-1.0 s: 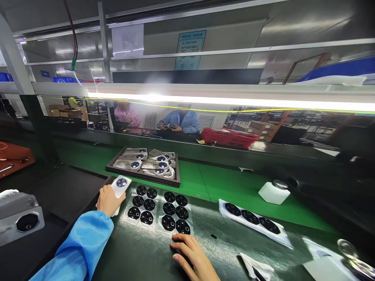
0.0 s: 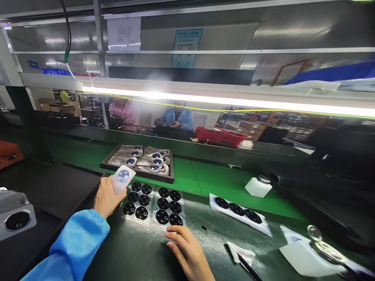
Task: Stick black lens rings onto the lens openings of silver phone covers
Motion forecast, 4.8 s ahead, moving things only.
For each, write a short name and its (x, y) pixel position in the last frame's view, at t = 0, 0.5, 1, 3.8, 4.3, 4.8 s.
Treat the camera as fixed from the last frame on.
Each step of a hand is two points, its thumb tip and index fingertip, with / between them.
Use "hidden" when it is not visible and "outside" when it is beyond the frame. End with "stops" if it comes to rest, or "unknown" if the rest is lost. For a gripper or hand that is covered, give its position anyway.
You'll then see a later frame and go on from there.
silver phone cover: hidden hidden (124, 271) (130, 261) stops
silver phone cover: (120, 184) (154, 270) outside outside stops
blue protective film: (124, 175) (162, 251) (173, 255) outside stops
left hand: (125, 191)/(117, 183) (151, 279)/(154, 251) (129, 251)/(129, 245) unknown
right hand: (169, 243)/(163, 237) (157, 267)/(153, 257) (174, 269)/(172, 260) unknown

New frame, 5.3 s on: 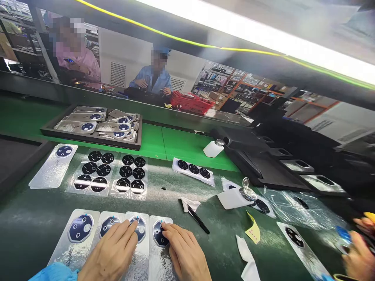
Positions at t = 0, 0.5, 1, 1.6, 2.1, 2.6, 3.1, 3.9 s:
left hand: (129, 241)/(138, 235) (134, 236)/(139, 233) (133, 238)/(140, 233) (122, 245)/(130, 239) (71, 239)/(85, 230) (75, 241)/(86, 235) (72, 241)/(91, 231) (74, 242)/(80, 215)
right hand: (177, 241)/(162, 234) (172, 239)/(162, 232) (170, 239)/(161, 231) (163, 238)/(159, 230) (115, 236)/(109, 228) (116, 236)/(110, 229) (116, 236)/(111, 228) (93, 221)/(85, 219)

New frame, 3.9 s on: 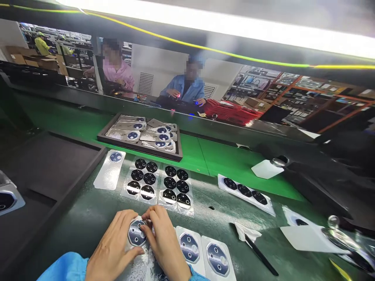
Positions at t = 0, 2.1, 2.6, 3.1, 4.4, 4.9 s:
blue protective film: hidden (163, 240) (161, 241) outside hidden hidden
blue protective film: (189, 247) (189, 247) (189, 247) (189, 247) outside hidden
right hand: (147, 226)/(142, 223) (168, 226)/(164, 226) (169, 244)/(162, 251) (198, 268)/(193, 268) unknown

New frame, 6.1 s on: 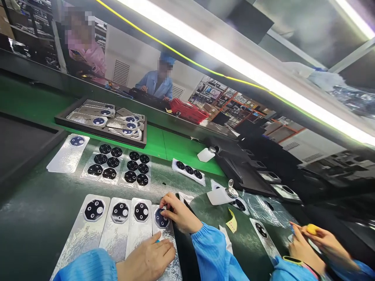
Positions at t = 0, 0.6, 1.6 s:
blue protective film: (162, 218) (162, 218) (170, 190)
left hand: (165, 255)/(177, 254) (164, 255)/(177, 253) (165, 246)/(177, 248)
right hand: (164, 213)/(161, 210) (164, 215)/(165, 213) (175, 186)/(176, 197)

